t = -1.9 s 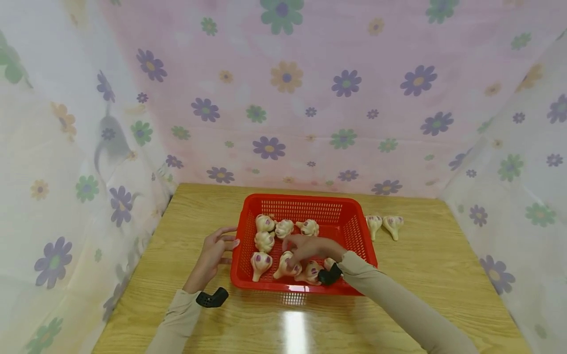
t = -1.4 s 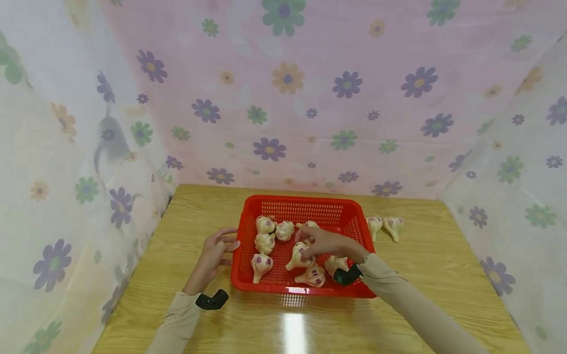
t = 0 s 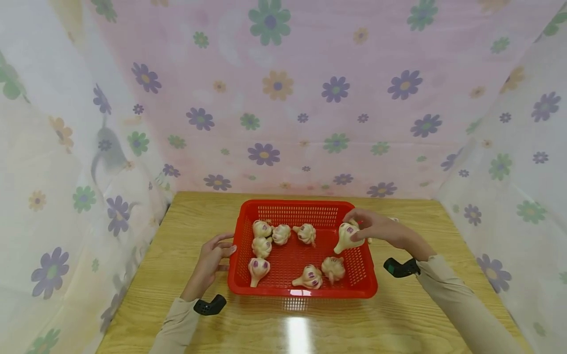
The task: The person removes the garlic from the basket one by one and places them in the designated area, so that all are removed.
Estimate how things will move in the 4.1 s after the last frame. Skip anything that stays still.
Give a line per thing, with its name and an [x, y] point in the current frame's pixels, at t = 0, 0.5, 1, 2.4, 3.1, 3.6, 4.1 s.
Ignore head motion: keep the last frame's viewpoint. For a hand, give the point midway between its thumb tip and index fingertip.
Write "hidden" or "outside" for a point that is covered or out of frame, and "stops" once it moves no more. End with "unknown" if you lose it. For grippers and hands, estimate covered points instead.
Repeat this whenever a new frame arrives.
garlic bulb with purple marks: [349, 236] [363, 234] [374, 230] [405, 230] [411, 230] [413, 232] hidden
right hand: [355, 231] [369, 229] [382, 225] [410, 223] [413, 222] [415, 222] unknown

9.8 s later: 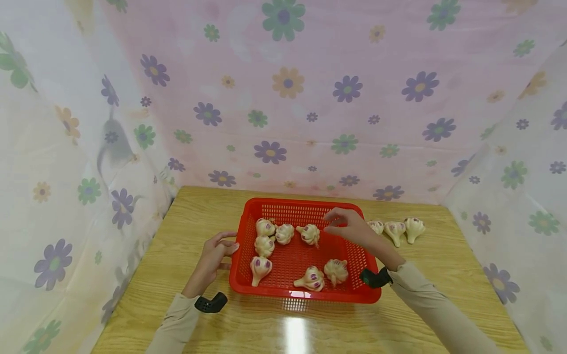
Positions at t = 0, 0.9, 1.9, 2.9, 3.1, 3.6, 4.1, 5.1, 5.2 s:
garlic bulb with purple marks: [260, 268] [260, 268] [260, 268] [259, 269] [259, 268] [258, 269] [257, 269] [277, 255] [280, 255]
right hand: [331, 226] [293, 246] [271, 263] [265, 266] [264, 267] [264, 267] [265, 270] [284, 253] [286, 251]

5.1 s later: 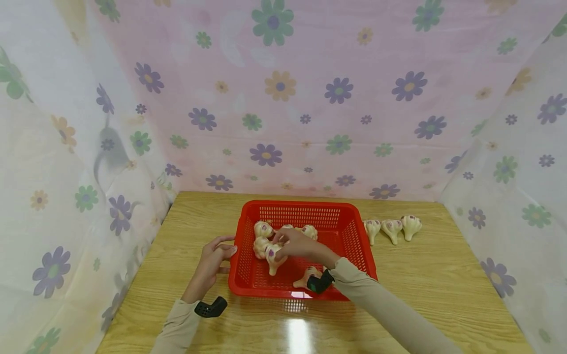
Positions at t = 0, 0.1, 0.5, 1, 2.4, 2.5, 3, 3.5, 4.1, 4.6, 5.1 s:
garlic bulb with purple marks: [275, 256] [277, 256] [287, 252] [297, 250] [321, 243] [325, 242] [336, 239] [351, 233] [373, 229] [392, 229] [406, 228]
right hand: [281, 253] [284, 252] [294, 248] [303, 246] [329, 239] [332, 238] [344, 234] [360, 227] [382, 222] [399, 220] [413, 219]

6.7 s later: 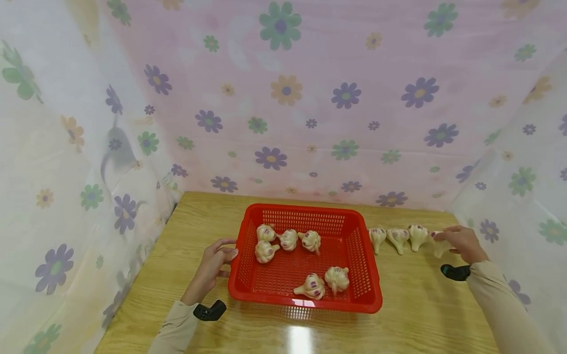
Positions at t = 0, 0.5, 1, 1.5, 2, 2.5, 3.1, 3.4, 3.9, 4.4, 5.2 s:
right hand: [447, 235] [445, 240] [453, 236] [456, 237] [457, 234] [448, 227] [409, 223] [389, 228] [360, 250] [346, 270] [341, 286]

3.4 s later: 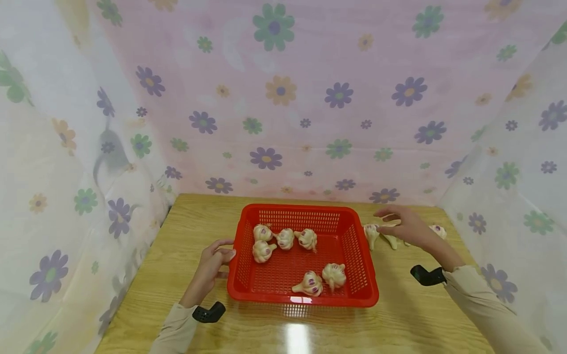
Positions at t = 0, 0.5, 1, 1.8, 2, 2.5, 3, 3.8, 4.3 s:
cream garlic bulb: [333, 274] [333, 274] [333, 274] [332, 279] [331, 281] [330, 281] [338, 259] [366, 238] [388, 237]
right hand: [384, 223] [356, 246] [343, 267] [339, 282] [335, 285] [335, 284] [343, 261] [375, 236] [395, 235]

